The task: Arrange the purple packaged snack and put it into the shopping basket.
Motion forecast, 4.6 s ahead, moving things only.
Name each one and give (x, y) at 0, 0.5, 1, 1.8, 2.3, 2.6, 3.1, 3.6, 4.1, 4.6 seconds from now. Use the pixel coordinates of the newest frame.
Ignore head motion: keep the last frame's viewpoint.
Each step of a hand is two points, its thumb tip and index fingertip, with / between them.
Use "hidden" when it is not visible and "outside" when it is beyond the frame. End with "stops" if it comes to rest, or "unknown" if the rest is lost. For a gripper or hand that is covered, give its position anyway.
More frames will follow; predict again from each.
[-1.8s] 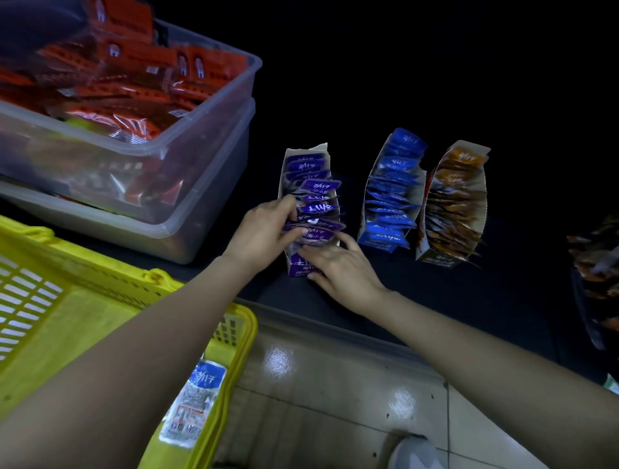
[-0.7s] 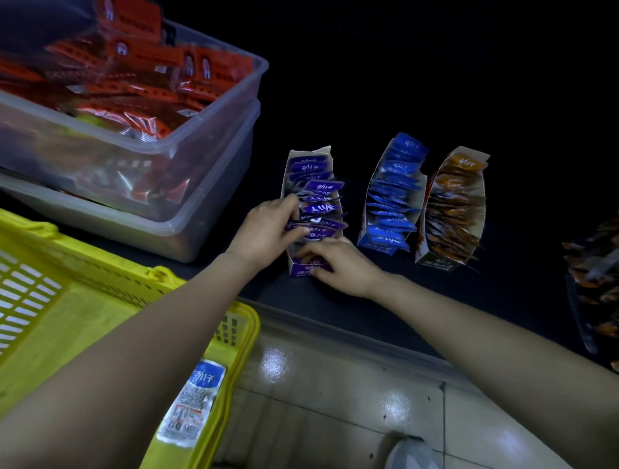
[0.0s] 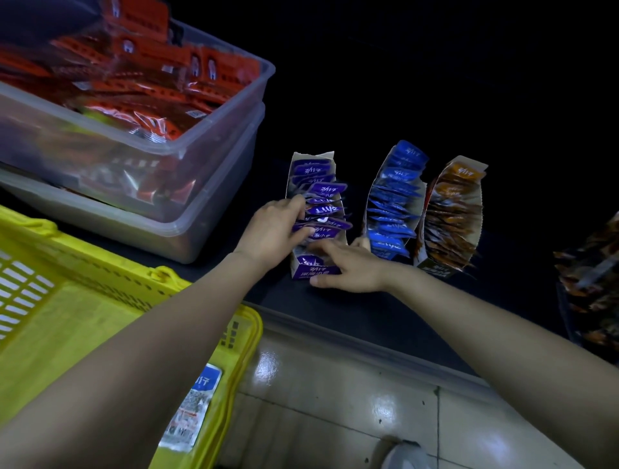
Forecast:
purple snack packet: (310, 261) (313, 262) (310, 265) (314, 260) (313, 260) (313, 260) (317, 259) (329, 241) (328, 240) (323, 238)
left hand: (312, 230)/(298, 218) (313, 229)/(297, 219) (312, 230)/(298, 219) (316, 229)/(303, 219) (315, 227)/(301, 217) (314, 230)/(301, 220) (314, 232)/(301, 221) (309, 234)/(299, 223) (306, 232)/(301, 221) (298, 230)/(300, 220)
right hand: (309, 277)/(307, 245) (308, 280)/(305, 242) (324, 275)/(297, 246) (322, 279)/(314, 244) (323, 268)/(307, 248) (321, 270)/(310, 240) (318, 269)/(310, 249) (325, 241)/(331, 232) (329, 242)/(332, 218) (324, 237)/(333, 216)

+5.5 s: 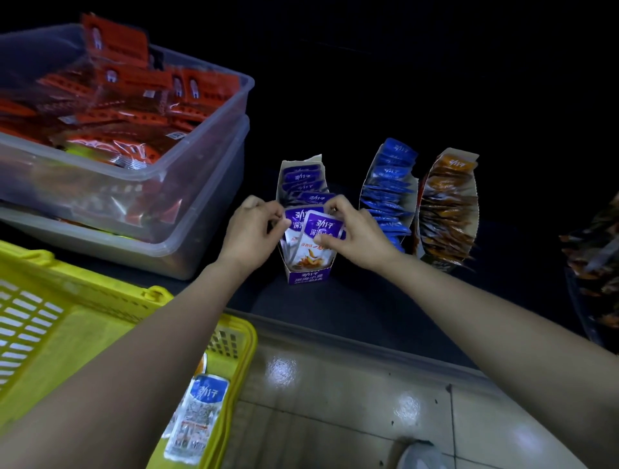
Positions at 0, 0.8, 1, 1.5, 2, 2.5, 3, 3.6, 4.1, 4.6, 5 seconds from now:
purple snack packet: (315, 243) (317, 240) (320, 242) (343, 224) (346, 212) (327, 226) (342, 231) (335, 241) (312, 248) (311, 258) hidden
purple snack packet: hidden hidden hidden hidden hidden hidden hidden hidden hidden (313, 239) (320, 223)
left hand: (286, 218)/(280, 219) (293, 231)/(294, 199) (299, 237)/(302, 203) (336, 246)/(317, 217) (357, 237)/(340, 198) (317, 214)/(327, 215) (331, 246)/(323, 231) (299, 250)/(294, 243) (292, 239)/(295, 236) (293, 234)/(293, 236) (298, 200)/(298, 197)
right hand: (313, 239)/(324, 214) (319, 228)/(338, 214) (325, 234)/(342, 222) (356, 199)/(363, 208) (358, 195)/(352, 197) (345, 208)/(351, 196) (348, 214)/(349, 203) (353, 230)/(361, 222) (333, 237)/(341, 237) (328, 249)/(335, 247) (333, 219)/(338, 223)

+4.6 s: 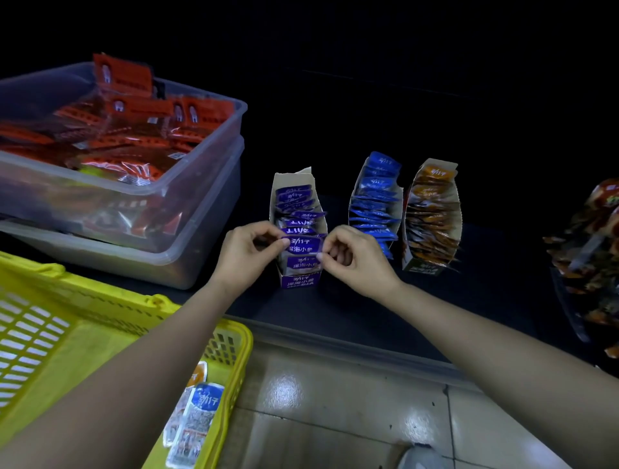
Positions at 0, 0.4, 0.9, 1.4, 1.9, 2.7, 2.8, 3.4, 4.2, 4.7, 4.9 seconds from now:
purple snack packet: (304, 246) (309, 230) (322, 213) (311, 214) (327, 204) (323, 223) (326, 222) (316, 246) (300, 262) (302, 267) hidden
left hand: (285, 241)/(285, 243) (288, 210)/(287, 207) (336, 229)/(322, 208) (299, 222)/(306, 204) (318, 230)/(321, 198) (281, 275)/(293, 268) (278, 266)/(291, 264) (283, 257)/(282, 255) (279, 240)/(278, 241) (281, 244)/(281, 247) (278, 246)/(279, 249)
right hand: (319, 254)/(325, 252) (321, 226)/(325, 229) (328, 212)/(325, 207) (334, 212)/(336, 202) (326, 207)/(325, 192) (339, 220)/(337, 199) (342, 220)/(340, 199) (331, 243)/(326, 237) (323, 253)/(317, 252) (314, 251)/(321, 236) (315, 249)/(320, 241)

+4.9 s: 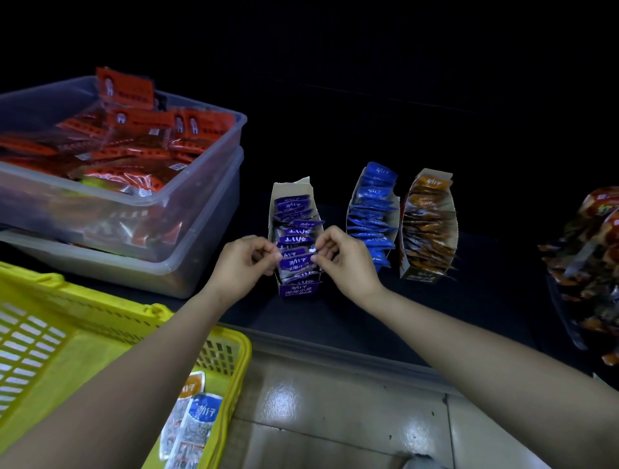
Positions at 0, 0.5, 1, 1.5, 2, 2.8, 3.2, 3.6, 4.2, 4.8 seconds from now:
purple snack packet: (297, 260) (306, 260) (327, 229) (314, 221) (297, 222) (317, 237) (299, 259) (299, 267) hidden hidden
purple snack packet: hidden hidden hidden hidden hidden hidden hidden (293, 251) (306, 228) (303, 230)
left hand: (277, 255)/(277, 258) (273, 252)/(276, 257) (309, 244)/(308, 236) (307, 227)/(297, 205) (286, 219)/(303, 210) (272, 266)/(275, 264) (269, 252)/(274, 250) (273, 245)/(275, 246) (277, 209)/(279, 210) (288, 217)/(301, 212)
right hand: (313, 258)/(318, 250) (328, 244)/(321, 245) (346, 199)/(354, 210) (325, 214)/(335, 214) (315, 221)/(310, 206) (329, 230)/(325, 215) (313, 259)/(320, 260) (316, 268)/(312, 265) (315, 232)/(321, 226) (313, 231)/(307, 219)

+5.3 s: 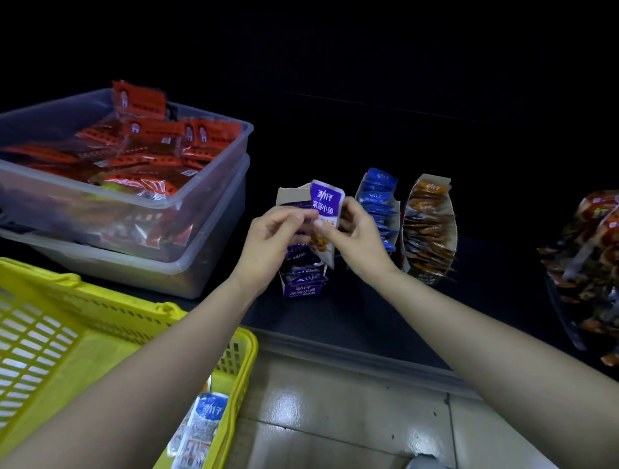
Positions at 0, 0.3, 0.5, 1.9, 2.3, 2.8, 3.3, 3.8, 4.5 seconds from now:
purple snack packet: (324, 222) (331, 225) (320, 237) hidden hidden hidden hidden hidden hidden
purple snack packet: hidden hidden hidden (305, 255) (311, 240) (310, 228) (265, 264) (150, 362) (123, 427)
left hand: (298, 215)/(314, 214) (282, 247)/(294, 235) (283, 255)/(298, 244) (296, 272)/(301, 267) (293, 250)/(290, 238) (292, 233)/(295, 229) (252, 253)/(250, 251) (131, 351)/(126, 362) (259, 257)/(266, 251)
right hand: (316, 223)/(322, 207) (332, 227)/(336, 211) (319, 242)/(321, 220) (328, 257)/(330, 254) (332, 224)/(333, 221) (322, 220)/(322, 213) (262, 235)/(266, 243) (171, 312)/(161, 308) (294, 228)/(287, 235)

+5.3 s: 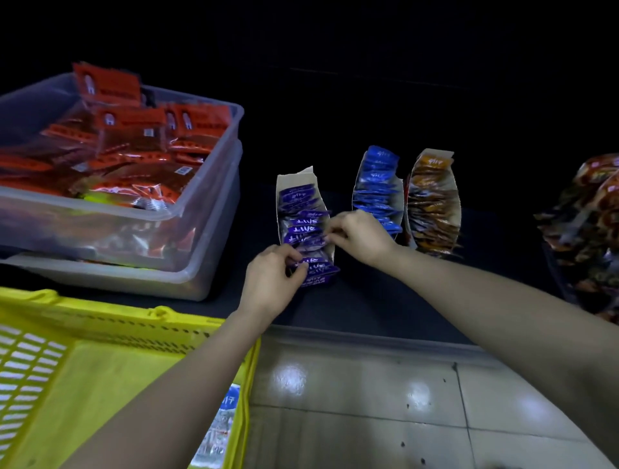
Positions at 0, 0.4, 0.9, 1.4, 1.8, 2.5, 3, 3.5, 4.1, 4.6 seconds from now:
purple snack packet: (309, 243) (311, 239) (328, 226) (317, 219) (309, 216) (337, 221) (324, 247) (315, 257) (317, 261) hidden
purple snack packet: hidden hidden hidden hidden hidden hidden hidden (309, 245) (313, 245) (340, 220)
left hand: (303, 263)/(301, 260) (297, 243)/(291, 234) (309, 243)/(298, 229) (322, 229)/(324, 215) (304, 218)/(318, 213) (298, 264)/(296, 255) (297, 264)/(292, 244) (299, 261)/(302, 256) (310, 263)/(300, 261) (346, 246)/(322, 221)
right hand: (327, 236)/(326, 236) (324, 235)/(329, 235) (341, 210)/(344, 212) (344, 198)/(334, 204) (330, 214)/(328, 200) (348, 224)/(345, 212) (334, 248)/(329, 245) (331, 257)/(327, 256) (330, 241)/(330, 242) (363, 200)/(365, 202)

